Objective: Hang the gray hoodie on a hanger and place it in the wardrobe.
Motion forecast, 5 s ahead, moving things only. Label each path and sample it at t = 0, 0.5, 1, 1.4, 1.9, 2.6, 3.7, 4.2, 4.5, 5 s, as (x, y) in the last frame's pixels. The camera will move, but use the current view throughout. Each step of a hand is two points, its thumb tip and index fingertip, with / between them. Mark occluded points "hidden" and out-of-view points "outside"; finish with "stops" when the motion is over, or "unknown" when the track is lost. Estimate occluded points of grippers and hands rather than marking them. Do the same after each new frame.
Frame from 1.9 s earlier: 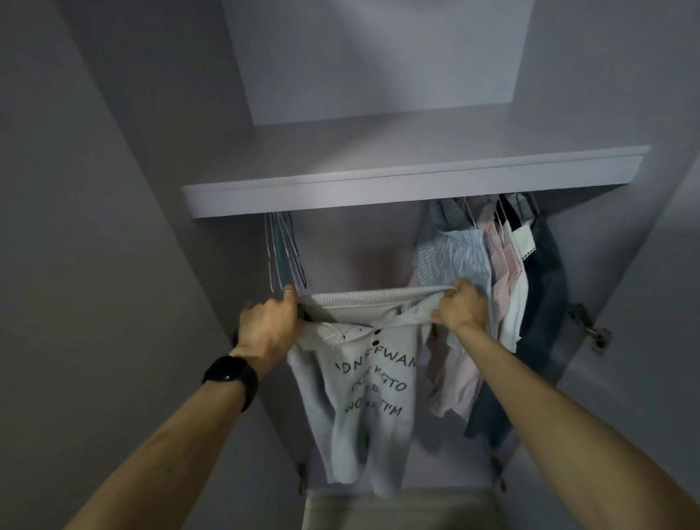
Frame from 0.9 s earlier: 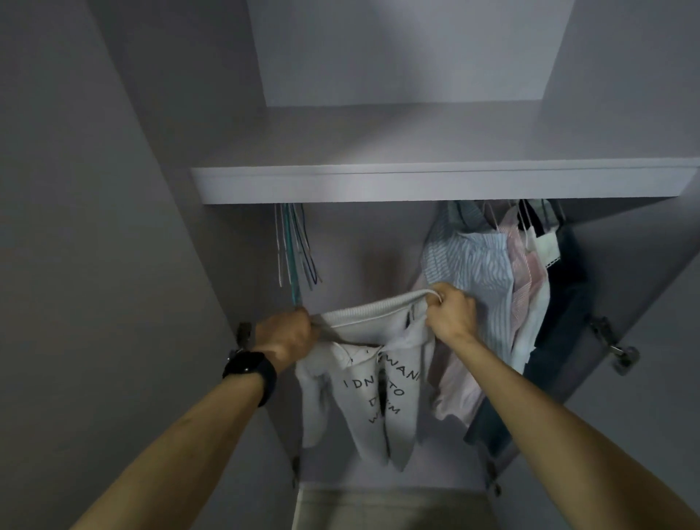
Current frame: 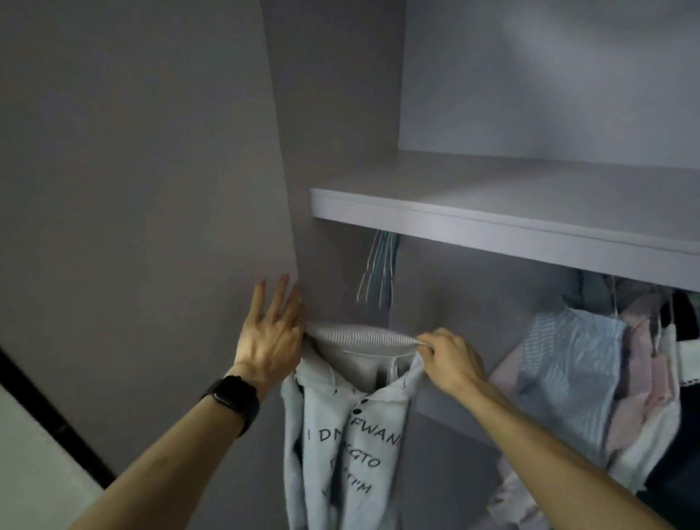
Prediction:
gray hoodie with black lettering: (350, 432) (288, 387) (274, 396) (271, 395) (271, 395) (305, 433) (383, 455) (341, 440) (370, 418) (371, 408)
blue wire hanger: hidden hidden (377, 267) (391, 256) (420, 264) (457, 377) (433, 386) (437, 283) (386, 325) (416, 310)
left hand: (292, 331)/(295, 303) (264, 294)/(275, 263) (267, 290)/(277, 259) (271, 297)/(283, 264) (265, 296)/(280, 265) (295, 342)/(313, 308) (371, 359)/(395, 345) (358, 303)/(357, 298) (323, 247)/(325, 242) (349, 270)/(348, 263)
right hand: (423, 340)/(415, 341) (370, 294)/(384, 278) (379, 284)/(375, 296) (372, 278)/(376, 283) (415, 283)/(416, 295) (483, 426)/(495, 485) (489, 356)/(470, 373) (483, 313)/(473, 311) (443, 332)/(449, 357) (423, 286)/(443, 320)

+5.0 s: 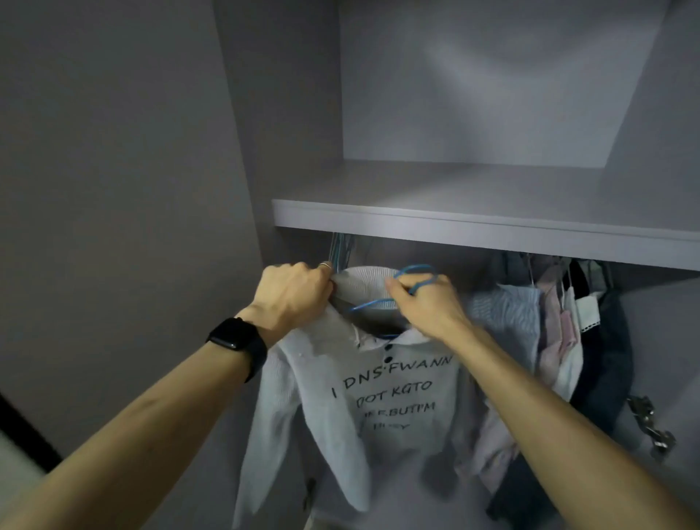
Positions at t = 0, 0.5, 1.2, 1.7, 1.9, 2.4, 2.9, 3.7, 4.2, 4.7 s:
gray hoodie with black lettering: (361, 393) (377, 411) (365, 414) (347, 402) (340, 404) (329, 417) (343, 426) (405, 463) (465, 431) (460, 379)
blue wire hanger: (388, 303) (387, 304) (359, 318) (360, 309) (353, 316) (333, 321) (353, 334) (426, 372) (472, 333) (480, 311)
left hand: (327, 274)/(324, 268) (389, 305)/(386, 299) (358, 309)/(342, 323) (359, 296)/(345, 311) (353, 303)/(343, 315) (333, 307)/(322, 319) (357, 325)/(348, 335) (415, 352)/(421, 348) (432, 260)/(430, 213) (443, 237)/(434, 202)
right hand: (392, 281)/(412, 308) (372, 266)/(384, 306) (441, 317)/(446, 338) (419, 328)/(416, 307) (412, 323)/(406, 314) (422, 336)/(411, 318) (421, 343)/(415, 335) (460, 407)/(467, 414) (489, 371)/(503, 383) (474, 335)/(479, 347)

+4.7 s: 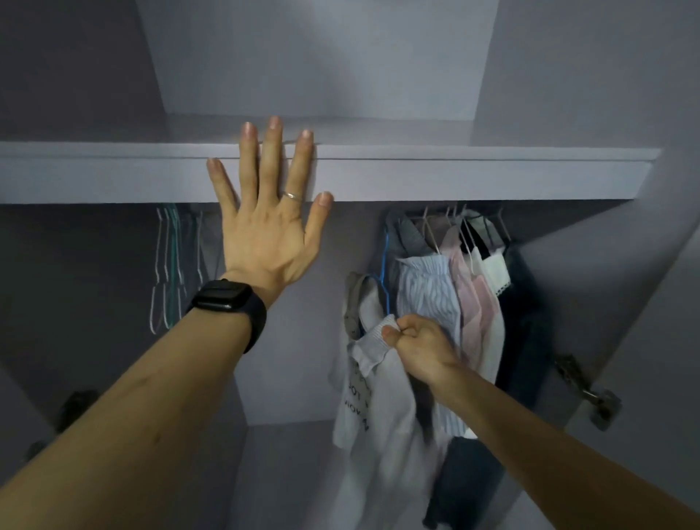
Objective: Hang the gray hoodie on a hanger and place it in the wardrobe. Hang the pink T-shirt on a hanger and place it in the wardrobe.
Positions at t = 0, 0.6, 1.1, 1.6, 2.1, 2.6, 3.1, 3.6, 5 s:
gray hoodie with black lettering: (381, 404) (352, 340) (378, 330) (460, 324) (460, 324) (460, 324) hidden hidden hidden
blue wire hanger: (385, 295) (375, 233) (410, 231) hidden hidden hidden hidden hidden hidden
left hand: (321, 192)/(296, 131) (318, 195)/(293, 134) (316, 194)/(289, 136) (327, 206)/(296, 134) (457, 456)/(452, 387) outside unknown
right hand: (384, 329)/(392, 343) (377, 249)/(381, 259) (412, 254)/(424, 255) (475, 282)/(470, 266) (571, 439)/(557, 418) outside unknown

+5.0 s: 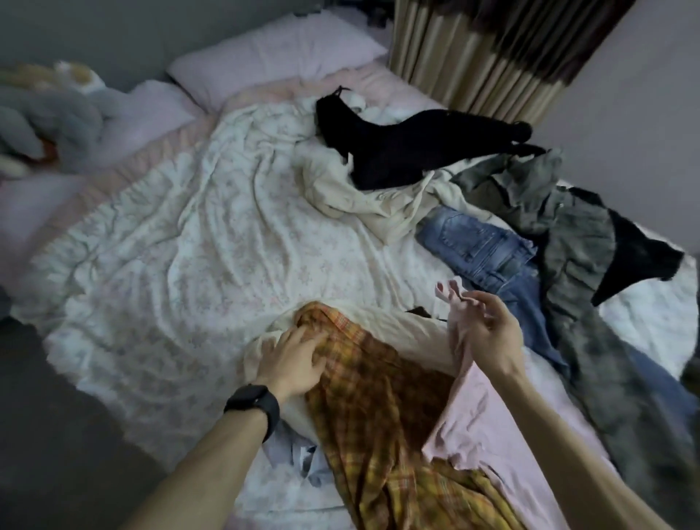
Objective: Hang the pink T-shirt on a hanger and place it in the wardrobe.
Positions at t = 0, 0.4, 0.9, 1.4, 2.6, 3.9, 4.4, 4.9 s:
pink T-shirt: (503, 426) (570, 435) outside hidden outside outside hidden hidden
left hand: (326, 355)/(327, 327) (526, 384)/(488, 265) unknown
right hand: (466, 301)/(464, 299) outside unknown

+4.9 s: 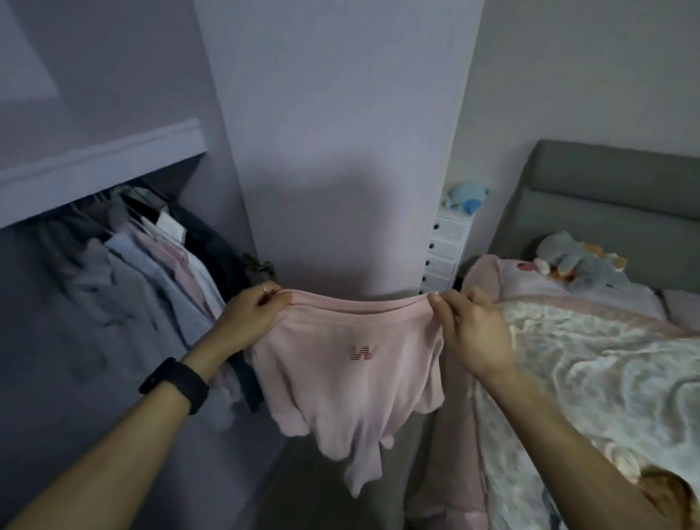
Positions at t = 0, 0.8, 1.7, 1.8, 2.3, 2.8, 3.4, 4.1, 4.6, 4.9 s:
pink T-shirt: (350, 377) (138, 446) outside outside outside outside outside (196, 449) (170, 470) (177, 471)
white hanger with metal hook: hidden hidden outside outside outside outside (29, 405) (64, 379) (117, 352) (128, 337)
left hand: (288, 294)/(285, 310) outside unknown
right hand: (436, 296)/(437, 313) (175, 335)/(187, 340) outside outside outside outside (108, 398)/(154, 413) (179, 358)/(224, 363) (193, 384)/(184, 368) (120, 281)/(117, 311)

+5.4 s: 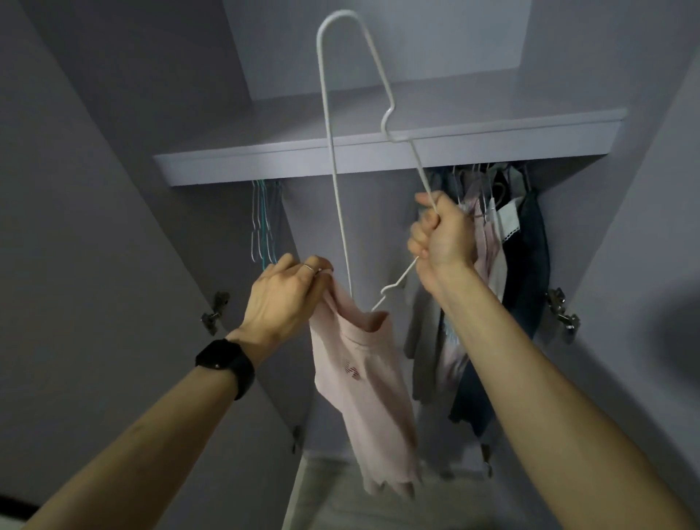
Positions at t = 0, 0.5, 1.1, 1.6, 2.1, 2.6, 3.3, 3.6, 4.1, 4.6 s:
pink T-shirt: (366, 382) (341, 384) (290, 363) (306, 364) (315, 350) (352, 351) (325, 368) (294, 384) (295, 380) (297, 385)
white hanger with metal hook: (377, 197) (385, 184) (338, 172) (314, 251) (336, 252) (333, 246) (308, 233) (285, 263) (267, 284) (263, 293)
left hand: (325, 271)/(325, 267) (308, 264)/(308, 265) (278, 234)/(287, 235) (243, 224)/(245, 234) (244, 209)/(250, 207) (264, 230)/(262, 231) (297, 228)/(297, 249) (299, 235)/(294, 256) (278, 255)/(276, 286) (272, 264)/(269, 295)
right hand: (424, 207)/(417, 203) (424, 185)/(419, 186) (367, 183)/(379, 190) (355, 243)/(354, 248) (379, 254)/(381, 265) (338, 218)/(362, 232) (334, 212)/(345, 219) (355, 255)/(350, 255) (375, 258)/(373, 253) (397, 253)/(392, 247)

